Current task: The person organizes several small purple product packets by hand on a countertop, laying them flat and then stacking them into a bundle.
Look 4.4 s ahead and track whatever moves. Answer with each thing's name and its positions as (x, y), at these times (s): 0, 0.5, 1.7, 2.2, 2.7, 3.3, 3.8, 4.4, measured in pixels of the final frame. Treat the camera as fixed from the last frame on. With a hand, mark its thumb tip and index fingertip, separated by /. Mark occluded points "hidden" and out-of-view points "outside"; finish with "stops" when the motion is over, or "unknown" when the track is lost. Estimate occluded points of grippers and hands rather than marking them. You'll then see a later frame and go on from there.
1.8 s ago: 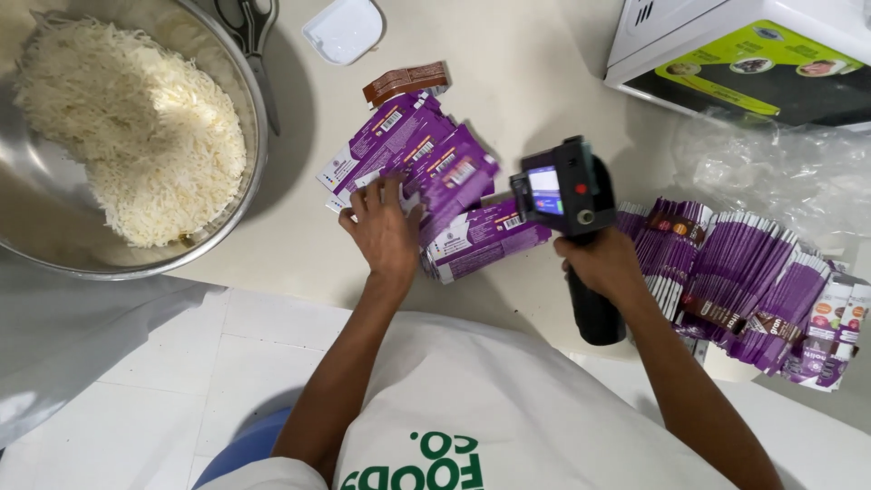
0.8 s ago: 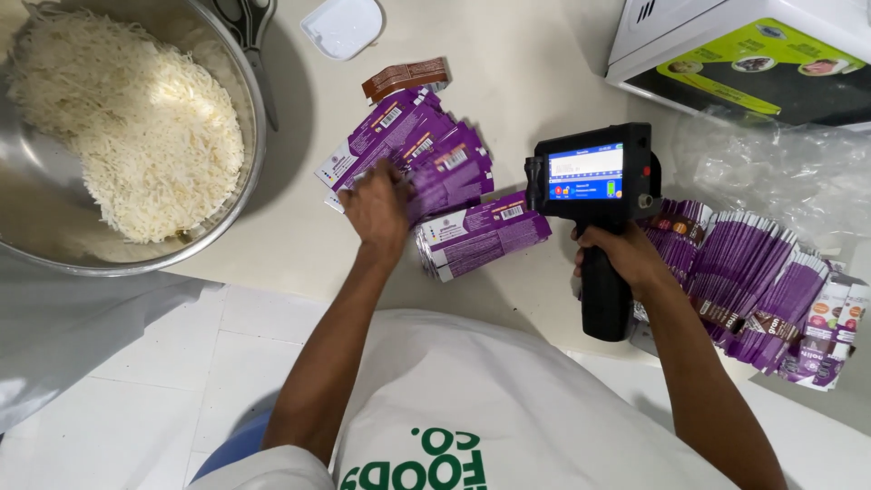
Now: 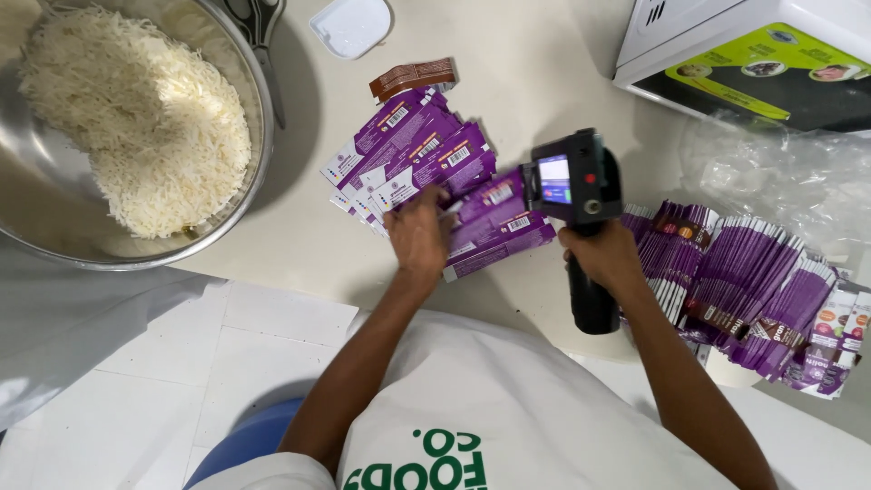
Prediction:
black handheld inkjet printer: (578, 201) (537, 222) (537, 219) (577, 208) (572, 207) (552, 216) (527, 219) (546, 221)
purple and white packet: (476, 211) (437, 181) hidden hidden hidden hidden hidden hidden
purple and white packet: hidden hidden (484, 240) (447, 180) (438, 174) hidden hidden hidden
purple and white packet: hidden hidden hidden (491, 234) (487, 229) (437, 179) hidden hidden
left hand: (450, 215)/(444, 203) (465, 245)/(455, 234) (471, 238)/(460, 220) (428, 205)/(412, 172) (453, 229)/(451, 215) (463, 236)/(457, 227) (468, 239)/(456, 224) (466, 244)/(459, 227)
right hand: (558, 238)/(569, 249) (526, 258)/(539, 267) (525, 254)/(538, 259) (555, 245)/(566, 261) (550, 244)/(560, 259) (543, 249)/(553, 260) (520, 256)/(532, 260) (536, 260)/(546, 270)

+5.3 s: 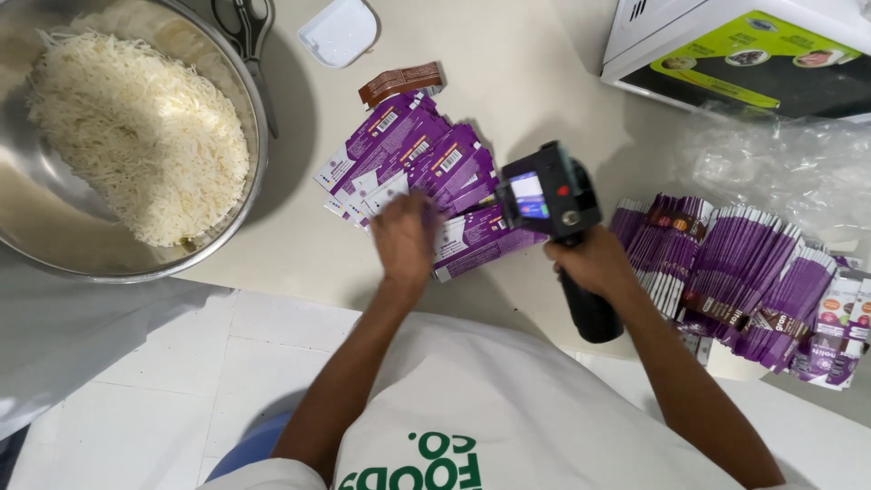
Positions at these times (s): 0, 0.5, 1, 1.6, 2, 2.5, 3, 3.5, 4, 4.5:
black handheld inkjet printer: (558, 214) (576, 198) (538, 216) (554, 211) (555, 210) (602, 217) (588, 225) (528, 226) (525, 223) (566, 207)
fanned pile of purple packets: (401, 163) (401, 163) (401, 163) (401, 163) (401, 163) (398, 162) (349, 143) (351, 150) stops
brown wrapper: (401, 83) (401, 83) (401, 83) (401, 83) (401, 83) (400, 82) (313, 57) stops
purple and white packet: (483, 237) (474, 219) (436, 186) hidden hidden hidden hidden hidden hidden hidden
purple and white packet: hidden hidden hidden (484, 238) (486, 233) (444, 167) hidden hidden hidden hidden
purple and white packet: hidden hidden hidden hidden hidden hidden hidden hidden (478, 239) (424, 175)
left hand: (436, 218)/(429, 208) (443, 227)/(437, 223) (458, 241)/(452, 230) (446, 216)/(442, 204) (461, 237)/(456, 232) (449, 199)/(411, 123) (413, 168)/(363, 98) (463, 242)/(453, 232) (462, 240)/(453, 221) (417, 208)/(402, 187)
right hand: (539, 252)/(550, 261) (560, 236)/(570, 249) (529, 251)/(542, 258) (536, 250)/(549, 261) (541, 251)/(556, 262) (573, 249)/(584, 268) (563, 256)/(575, 271) (520, 261)/(534, 266) (517, 256)/(528, 264) (543, 244)/(555, 255)

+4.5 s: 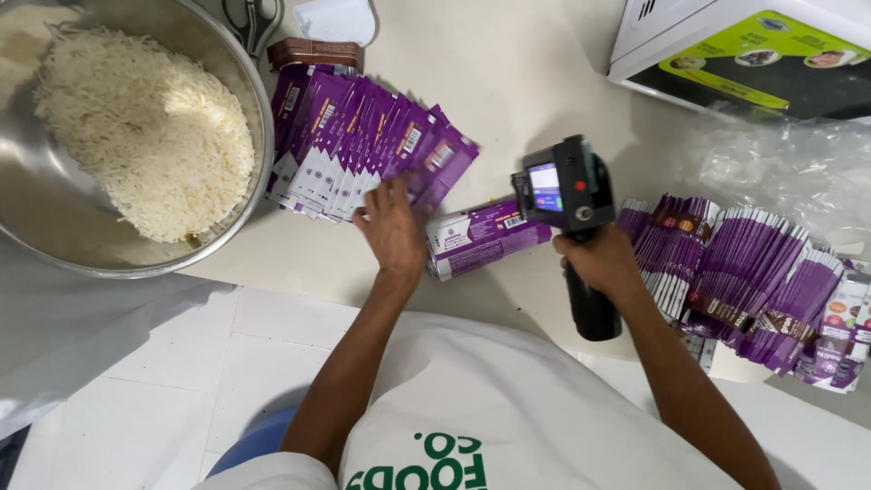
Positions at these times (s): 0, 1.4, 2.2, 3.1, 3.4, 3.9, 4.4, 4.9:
black handheld inkjet printer: (573, 208) (560, 216) (517, 224) (515, 224) (571, 202) (531, 225) (537, 222) (579, 207)
purple and white packet: hidden hidden hidden (475, 241) (476, 221) (424, 187) hidden hidden
purple and white packet: hidden hidden hidden hidden hidden hidden (480, 237) (465, 216)
left hand: (423, 208)/(408, 186) (435, 221)/(424, 205) (464, 247)/(453, 228) (459, 247)/(451, 230) (446, 229)/(440, 223) (460, 248)/(452, 237) (458, 245)/(446, 228) (429, 226)/(424, 221)
right hand: (549, 245)/(561, 256) (541, 257)/(551, 269) (514, 261)/(526, 267) (512, 260)/(524, 263) (552, 242)/(564, 253) (524, 260)/(537, 265) (529, 263)/(540, 268) (563, 244)/(575, 254)

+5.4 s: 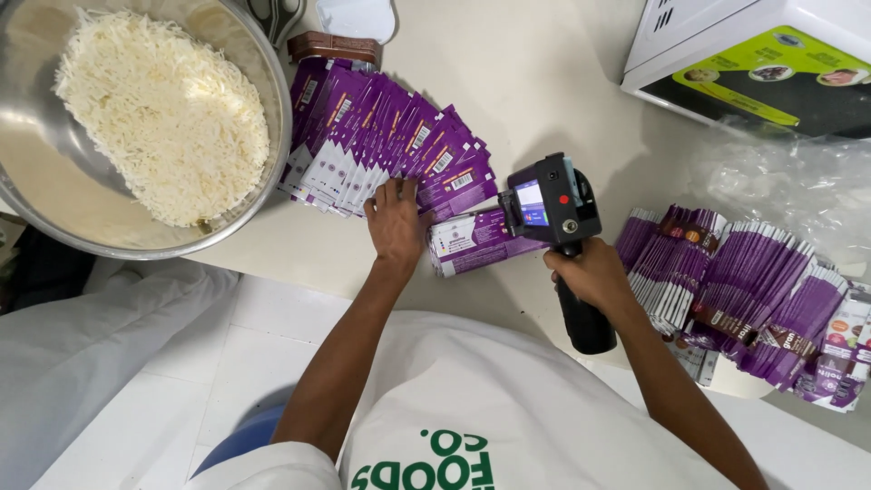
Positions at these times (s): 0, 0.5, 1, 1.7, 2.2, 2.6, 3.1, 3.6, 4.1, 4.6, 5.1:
black handheld inkjet printer: (558, 222) (611, 213) (619, 212) (608, 216) (516, 228) (570, 212) (529, 232) (560, 224) (524, 230) stops
purple and white packet: (483, 234) (460, 178) (446, 194) hidden hidden hidden hidden hidden hidden hidden hidden
purple and white packet: hidden hidden hidden (487, 237) (487, 237) (483, 219) (431, 177) hidden hidden hidden hidden
left hand: (428, 215)/(413, 183) (437, 193)/(435, 181) (472, 225)/(471, 219) (406, 191)/(395, 163) (464, 239)/(457, 219) (450, 227)/(446, 212) (469, 248)/(459, 233) (468, 244)/(463, 235) (464, 245)/(456, 227) stops
right hand: (542, 260)/(552, 273) (582, 245)/(594, 257) (580, 242)/(602, 246) (581, 250)/(590, 262) (511, 259)/(524, 267) (544, 246)/(556, 258) (522, 266)/(533, 274) (550, 259)/(560, 271) (518, 263)/(528, 273) stops

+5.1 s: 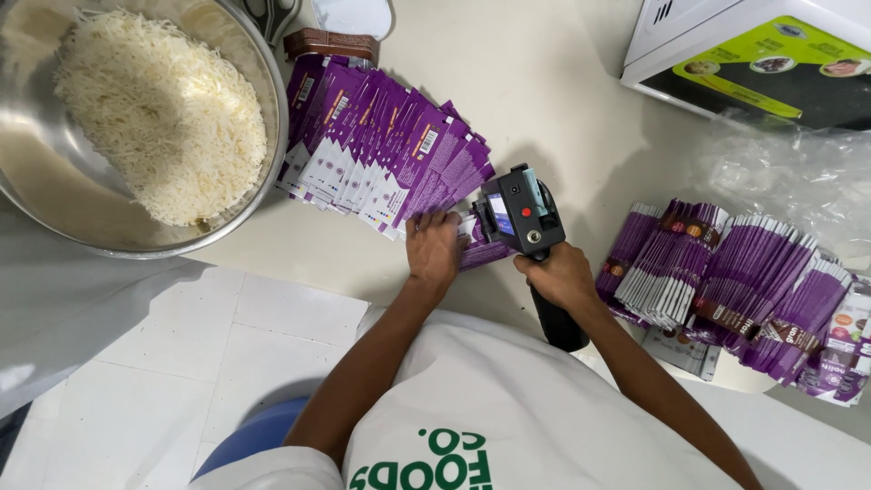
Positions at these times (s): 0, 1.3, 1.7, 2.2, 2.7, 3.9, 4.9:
black handheld inkjet printer: (524, 229) (519, 226) (570, 215) (520, 224) (537, 227) (585, 211) (523, 227)
purple and white packet: hidden (480, 237) (488, 222) (434, 181) hidden hidden hidden
left hand: (466, 241)/(459, 225) (464, 243)/(457, 226) (459, 236)/(453, 224) (465, 239)/(458, 223) (470, 244)/(456, 221) (426, 214)/(417, 193) (467, 242)/(459, 225)
right hand: (515, 260)/(531, 270) (511, 263)/(520, 267) (546, 250)/(556, 256) (514, 259)/(523, 262) (528, 263)/(535, 267) (560, 252)/(567, 256) (515, 266)/(522, 266)

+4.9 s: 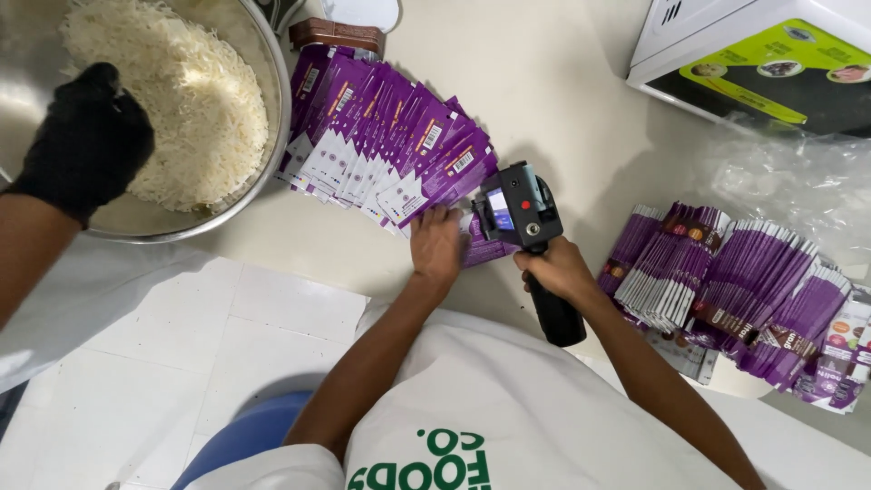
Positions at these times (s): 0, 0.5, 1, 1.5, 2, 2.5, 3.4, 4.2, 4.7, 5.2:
black handheld inkjet printer: (524, 223) (558, 214) (579, 207) (541, 224) (587, 214) (546, 217) (609, 214) (543, 218) (521, 225) (560, 217)
purple and white packet: hidden hidden hidden (484, 232) (460, 187) (441, 180) hidden hidden hidden hidden
left hand: (467, 238)/(460, 221) (437, 209)/(426, 188) (466, 241)/(459, 229) (463, 232)/(458, 215) (422, 204)/(411, 176) (464, 241)/(449, 210) (471, 234)/(467, 216) (461, 234)/(457, 218) (464, 238)/(457, 221) (438, 203)/(432, 186)
right hand: (515, 262)/(522, 263) (541, 250)/(547, 253) (562, 247)/(568, 247) (531, 263)/(536, 265) (559, 250)/(569, 256) (534, 254)/(540, 256) (583, 256)/(580, 253) (532, 250)/(540, 256) (514, 264)/(519, 267) (542, 251)/(549, 257)

